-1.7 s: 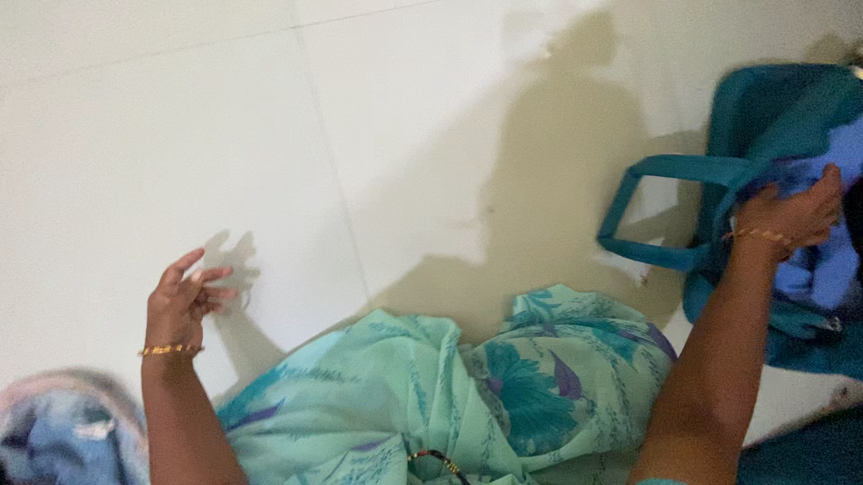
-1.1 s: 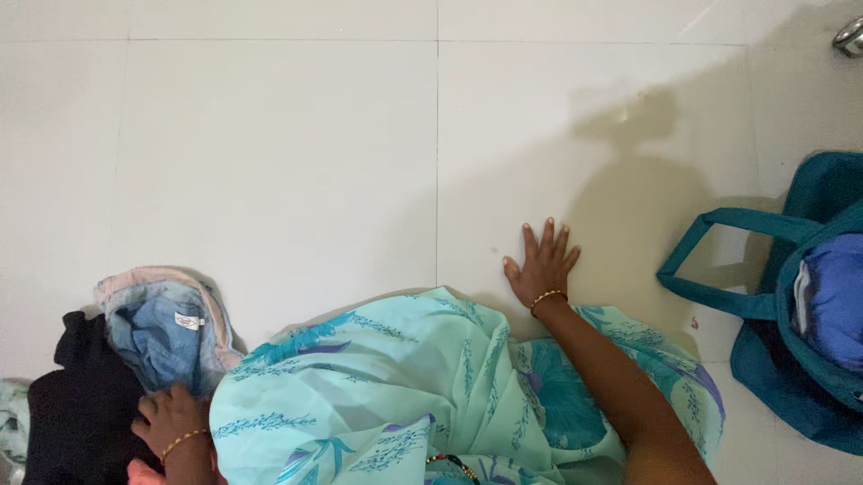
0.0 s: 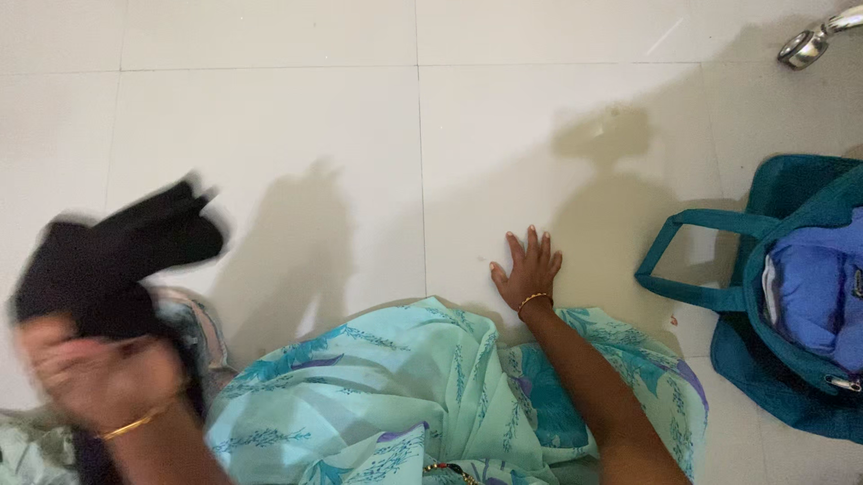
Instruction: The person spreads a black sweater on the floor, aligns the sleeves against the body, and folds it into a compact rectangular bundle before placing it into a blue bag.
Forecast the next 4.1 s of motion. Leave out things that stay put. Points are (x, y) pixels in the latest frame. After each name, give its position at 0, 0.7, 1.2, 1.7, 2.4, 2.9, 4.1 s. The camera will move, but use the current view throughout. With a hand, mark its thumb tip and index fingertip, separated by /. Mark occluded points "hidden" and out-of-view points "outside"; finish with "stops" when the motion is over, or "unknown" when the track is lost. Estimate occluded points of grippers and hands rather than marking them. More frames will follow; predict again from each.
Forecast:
black turtleneck sweater: (105, 276) (364, 265) (372, 261) (401, 222) (391, 223) (396, 308) (430, 98)
left hand: (197, 290)/(198, 290) (299, 300)/(243, 268) (291, 284)/(258, 274) (322, 259)/(306, 238) (259, 243)/(271, 237) (342, 432)/(348, 429) (333, 281)/(285, 256)
right hand: (495, 267)/(513, 235) (499, 266)/(521, 231) (501, 265)/(525, 232) (501, 264)/(529, 237) (505, 264)/(522, 241) (441, 269)/(451, 265) (447, 265)/(467, 227)

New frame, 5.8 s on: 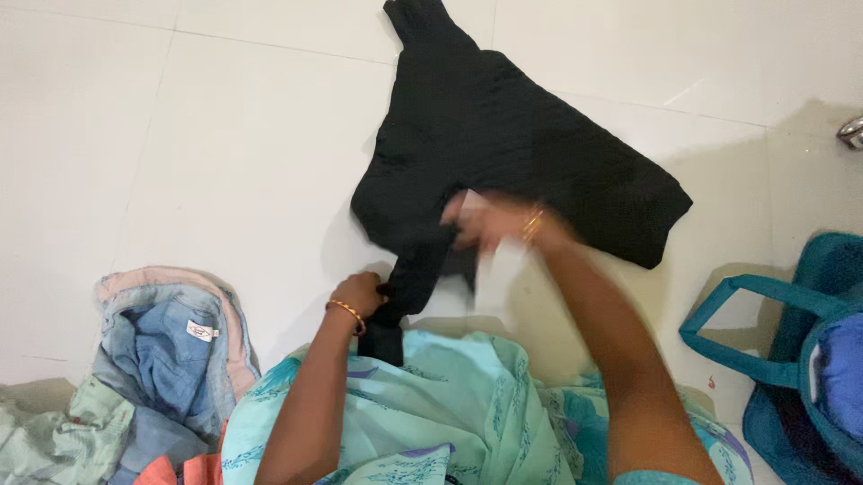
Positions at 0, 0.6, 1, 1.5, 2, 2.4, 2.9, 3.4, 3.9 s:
black turtleneck sweater: (506, 148) (538, 110) (494, 127) (456, 162) (483, 183) (453, 190) (470, 161) stops
left hand: (385, 299)/(375, 288) (304, 232)/(302, 229) (288, 230)/(231, 219) (393, 256)/(393, 262) (433, 290)/(416, 291) (339, 264)/(328, 255) (421, 298)/(399, 246) (430, 305)/(413, 246) (430, 312)/(410, 248)
right hand: (482, 237)/(472, 211) (579, 225)/(598, 200) (504, 237)/(507, 227) (535, 235)/(532, 238) (551, 265)/(577, 233) (417, 318)/(431, 275) (536, 169)/(557, 152) (454, 132)/(475, 88) (334, 114)/(341, 81)

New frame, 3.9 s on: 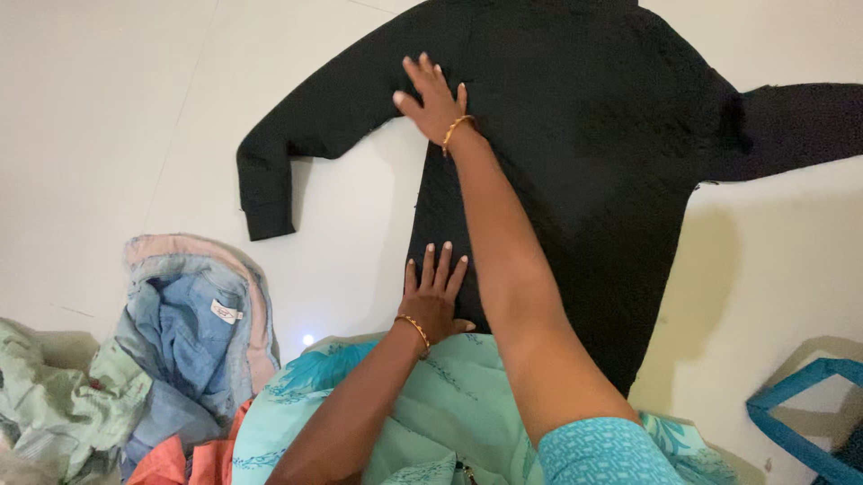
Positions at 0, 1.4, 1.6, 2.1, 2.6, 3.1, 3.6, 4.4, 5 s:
black turtleneck sweater: (566, 168) (566, 168) (566, 168) (566, 168) (566, 168) (576, 237) (565, 226) (601, 232) (601, 232)
left hand: (473, 330)/(462, 257) (477, 331)/(469, 251) (475, 324)/(458, 252) (440, 350)/(446, 333) (445, 319)/(408, 290) (435, 330)/(416, 325) (435, 325)/(413, 322) (439, 293)/(411, 273) (303, 268)/(287, 260)
right hand: (400, 99)/(411, 61) (552, 321)/(588, 290) (554, 323)/(589, 294) (516, 356)/(510, 328) (504, 398)/(496, 384) (553, 372)/(565, 378) (597, 370)/(650, 366) (580, 332)/(605, 306) (303, 239)/(267, 205)

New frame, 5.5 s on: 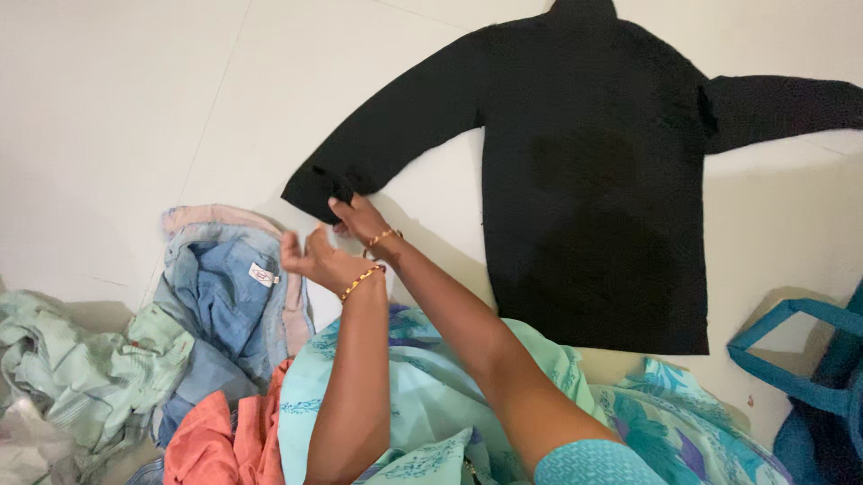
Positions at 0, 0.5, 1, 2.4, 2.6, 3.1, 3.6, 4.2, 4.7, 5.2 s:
black turtleneck sweater: (593, 178) (604, 183) (582, 186) (498, 162) (498, 159) (504, 165) (510, 206) (526, 191) (547, 195) (519, 194)
left hand: (315, 228)/(298, 227) (325, 210)/(332, 200) (221, 282)/(224, 251) (233, 262)/(218, 258) (231, 263)/(214, 256) (205, 285)/(176, 285) (363, 187)/(347, 169) (406, 30)/(393, 12) (462, 112)/(455, 114) (515, 304)/(518, 296)
right hand: (330, 203)/(333, 209) (484, 163)/(481, 156) (522, 116)/(566, 91) (573, 217)/(599, 186) (612, 265)/(649, 256) (595, 319)/(637, 309) (631, 315)/(637, 319) (663, 288)/(678, 275) (592, 274)/(616, 254) (541, 274)/(526, 259)

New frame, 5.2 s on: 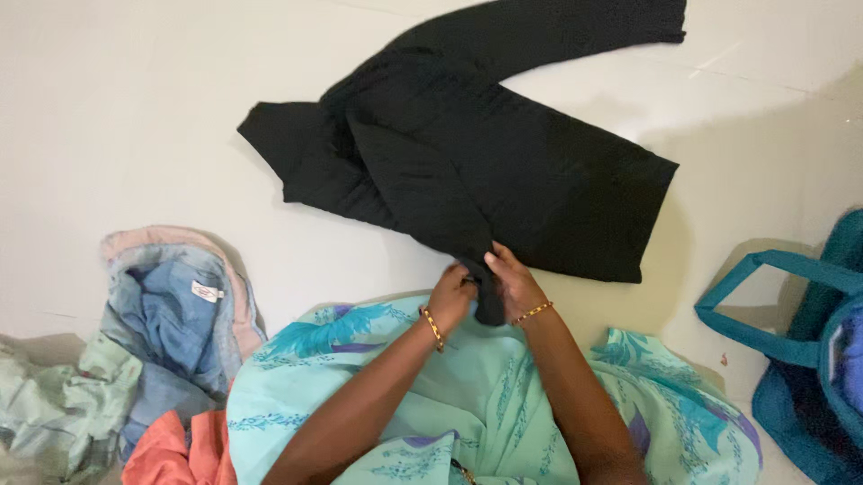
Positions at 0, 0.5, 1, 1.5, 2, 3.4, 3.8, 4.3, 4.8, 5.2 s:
left hand: (473, 284)/(476, 275) (439, 243)/(417, 242) (411, 225)/(400, 228) (352, 205)/(350, 204) (338, 206)/(325, 189) (338, 207)/(311, 199) (301, 203)/(267, 192) (307, 199)/(272, 188) (430, 248)/(405, 204) (420, 254)/(411, 206)
right hand: (491, 252)/(482, 237) (489, 286)/(496, 235) (513, 311)/(489, 266) (548, 319)/(522, 283) (610, 265)/(628, 235) (626, 245)/(647, 230) (635, 245)/(661, 228) (628, 251)/(659, 235) (630, 250)/(662, 232) (576, 235)/(604, 206)

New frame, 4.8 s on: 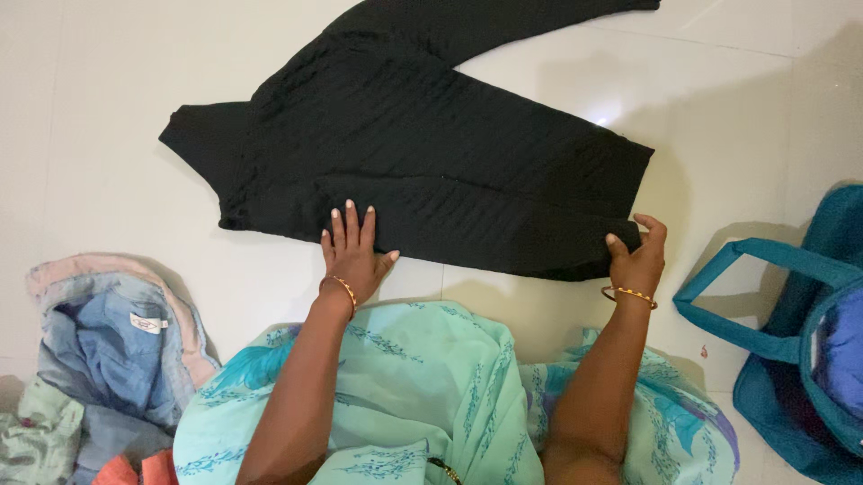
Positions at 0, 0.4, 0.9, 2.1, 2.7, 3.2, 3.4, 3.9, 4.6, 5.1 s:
black turtleneck sweater: (431, 164) (432, 164) (432, 164) (467, 233) (468, 241) (466, 242) (460, 245) (464, 253) (460, 262) (457, 271)
left hand: (398, 252)/(369, 207) (390, 258)/(376, 208) (392, 259)/(378, 209) (404, 292)/(384, 273) (427, 309)/(411, 289) (429, 311)/(408, 289) (423, 280)/(410, 285) (343, 228)/(340, 215) (299, 224)/(289, 202) (265, 361)/(283, 338)
right hand: (606, 240)/(638, 221) (549, 230)/(576, 198) (465, 247)/(491, 205) (515, 298)/(557, 275) (511, 103)/(530, 90) (514, 72)/(549, 83) (505, 64)/(520, 49) (512, 216)/(498, 206) (653, 245)/(655, 231) (637, 309)/(623, 305)

